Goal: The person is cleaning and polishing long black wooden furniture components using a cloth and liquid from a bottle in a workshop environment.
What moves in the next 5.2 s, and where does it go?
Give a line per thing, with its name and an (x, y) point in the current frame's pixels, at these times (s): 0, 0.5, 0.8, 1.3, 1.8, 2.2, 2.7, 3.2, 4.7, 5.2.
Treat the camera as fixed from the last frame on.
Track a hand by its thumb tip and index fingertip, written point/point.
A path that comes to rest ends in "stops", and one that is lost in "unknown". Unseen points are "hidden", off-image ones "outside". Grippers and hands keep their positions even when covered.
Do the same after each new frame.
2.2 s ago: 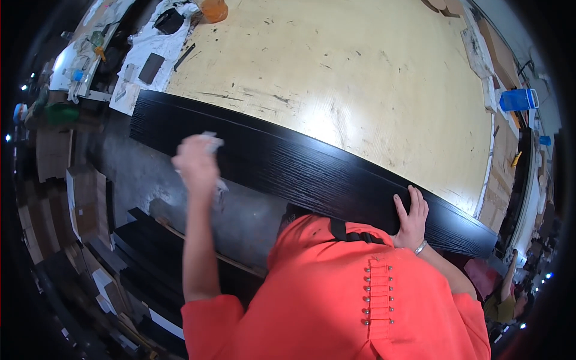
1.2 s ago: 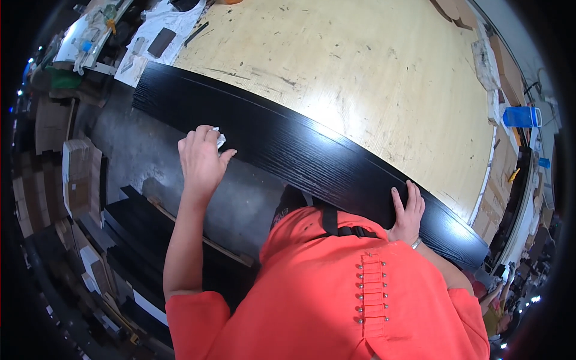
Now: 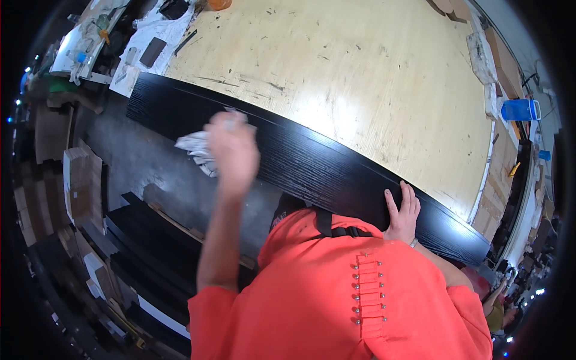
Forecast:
long black wooden board: (311, 167) (311, 167) (311, 167) (299, 158) (328, 166) (303, 164) (289, 153) (292, 160) (289, 162) (302, 166)
stained grey rag: (202, 148) (208, 148) (162, 150) (147, 137) (134, 125) (124, 115) (141, 98) (157, 85) (377, 182) (298, 144)
left hand: (249, 129)/(245, 123) (256, 155)/(256, 143) (149, 117)/(149, 106) (130, 100)/(132, 100) (128, 95)/(127, 97) (119, 100)/(119, 94) (144, 103)/(147, 81) (166, 88)/(171, 75) (166, 90)/(169, 78) (133, 61)/(126, 59)
right hand: (373, 221)/(388, 190) (372, 225)/(389, 190) (381, 224)/(392, 189) (382, 219)/(386, 189) (367, 215)/(378, 188) (369, 216)/(383, 185) (197, 151)/(199, 123) (173, 102)/(179, 85) (373, 184)/(380, 189) (295, 140)/(307, 137)

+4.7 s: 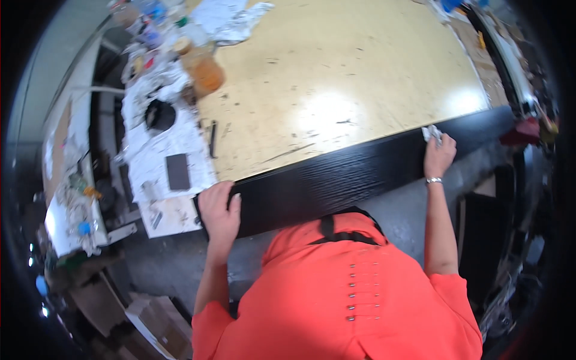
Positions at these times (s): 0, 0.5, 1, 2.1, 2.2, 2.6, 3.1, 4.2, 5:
long black wooden board: (364, 171) (373, 166) (373, 166) (385, 167) (385, 169) (382, 166) (379, 166) (388, 163) (384, 162)
stained grey rag: (432, 134) (388, 152) (372, 158) (308, 134) (308, 134) (308, 133) (307, 134) (445, 124) (351, 142)
small folded grey sanding pad: (149, 191) (146, 195) (289, 153) (424, 123) (391, 138) (375, 141) (410, 122) (450, 147) (445, 148)
left hand: (235, 197)/(230, 185) (151, 199)/(142, 201) (277, 176)/(263, 161) (294, 166)/(298, 152) (295, 166)/(298, 152) (298, 164)/(300, 151) (301, 163)/(302, 151) (420, 140)/(424, 130) (333, 175)/(333, 156)
right hand: (433, 137)/(438, 136) (385, 151)/(387, 142) (289, 160)/(287, 149) (421, 132)/(421, 123) (397, 143)/(394, 134) (381, 146)/(375, 138) (400, 129)/(400, 124) (444, 156)/(440, 144) (438, 155)/(435, 146)

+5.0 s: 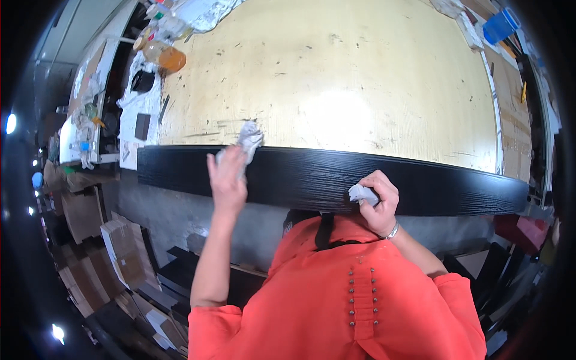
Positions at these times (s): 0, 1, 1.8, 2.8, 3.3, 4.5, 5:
long black wooden board: (333, 181) (318, 178) (310, 175) (261, 173) (340, 173) (418, 186) (440, 192)
stained grey rag: (247, 142) (242, 137) (283, 172) (134, 142) hidden (367, 172) (463, 191)
small folded grey sanding pad: (363, 194) (366, 191) (371, 189) (131, 123) hidden hidden hidden
left hand: (231, 166)/(234, 150) (234, 166)/(235, 147) (258, 189)/(259, 181) (133, 132)/(129, 128) (125, 118)/(125, 119) (359, 173)/(362, 158) (423, 182)/(424, 163)
right hand: (363, 199)/(361, 185) (368, 197)/(365, 183) (372, 197)/(371, 182) (295, 188)/(293, 171) (308, 208)/(318, 169) (423, 212)/(428, 185) (449, 192)/(455, 166)

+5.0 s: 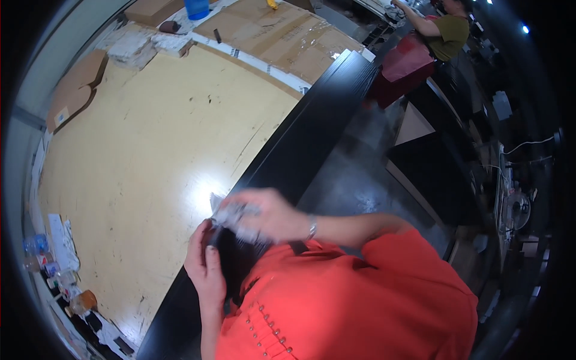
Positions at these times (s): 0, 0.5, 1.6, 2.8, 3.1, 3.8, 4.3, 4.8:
long black wooden board: (254, 209) (270, 186) (270, 186) (233, 212) (231, 217) (205, 243) (206, 247) (198, 249)
stained grey rag: (234, 219) (333, 70) (341, 55) (195, 251) (161, 302) (207, 275) (178, 256) (186, 258)
left hand: (214, 245)/(209, 223) (236, 243)/(217, 225) (234, 238)/(211, 224) (197, 269)/(186, 255) (173, 313)/(152, 305) (216, 279)/(199, 283) (184, 257)/(174, 262) (210, 266)/(187, 267)
right hand: (244, 215)/(228, 190) (334, 79)/(335, 72) (336, 58)/(338, 57) (269, 213)/(243, 209) (270, 225)/(252, 219) (245, 197)/(215, 174) (270, 210)/(224, 191) (272, 206)/(225, 191)

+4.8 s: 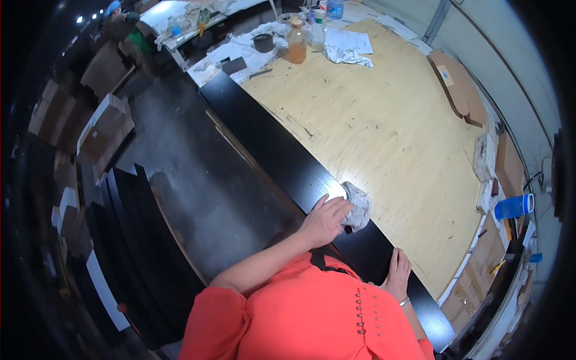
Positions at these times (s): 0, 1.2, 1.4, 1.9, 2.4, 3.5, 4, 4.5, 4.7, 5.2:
stained grey rag: (356, 207) (219, 147) (214, 134) (241, 129) (243, 131) (233, 131) (216, 102) (223, 106) (223, 100) (342, 77)
small folded grey sanding pad: hidden (206, 60) (207, 47) (200, 69) (207, 62) (268, 66) (276, 63) stops
plastic bottle of orange liquid: (297, 44) (297, 44) (297, 44) (297, 44) (297, 44) (297, 44) (306, 47) (299, 56) (292, 48) (292, 48)
left hand: (341, 226)/(348, 206) (200, 136)/(210, 125) (197, 123)/(204, 114) (224, 121)/(226, 110) (226, 123)/(226, 112) (221, 122)/(228, 107) (204, 90)/(215, 83) (212, 97)/(214, 92) (215, 92)/(216, 86) (241, 105)/(244, 101)
right hand: (372, 283)/(396, 250) (222, 72)/(222, 73) (222, 57)/(222, 56) (219, 86)/(220, 79) (227, 72)/(229, 69) (280, 78)/(283, 79) (302, 58)/(320, 55) (292, 65)/(307, 57) (286, 72)/(297, 72) (351, 72)/(352, 69)

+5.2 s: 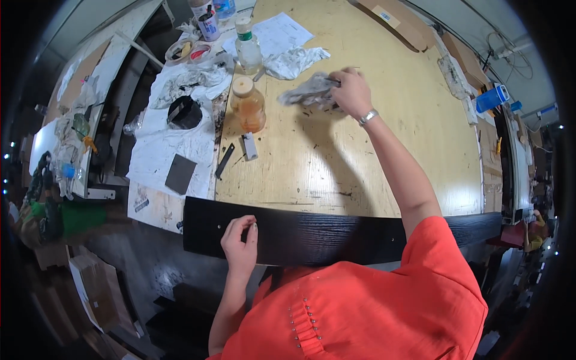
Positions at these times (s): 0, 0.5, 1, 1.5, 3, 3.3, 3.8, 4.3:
stained grey rag: (312, 92) (328, 84) stops
plastic bottle of orange liquid: (248, 106) (248, 106) (248, 106) (248, 106) (242, 210) (251, 206) (244, 190) (242, 185)
white cloth: (293, 62) (293, 60) (284, 136) (243, 194) (237, 241) (244, 243) (240, 236) (236, 235)
left hand: (252, 226)/(251, 219) (262, 229)/(263, 224) (255, 215)/(245, 198) (198, 206)/(202, 202) (225, 239)/(206, 218) (216, 229)/(216, 211) (213, 220)/(220, 207) (211, 222)/(219, 209)
right hand: (333, 86)/(327, 79) (304, 63)/(300, 62) (305, 102)/(299, 100) (288, 150)/(285, 153) (273, 208)/(240, 184) (275, 199)/(245, 184) (273, 174)/(243, 166) (269, 173)/(244, 159)

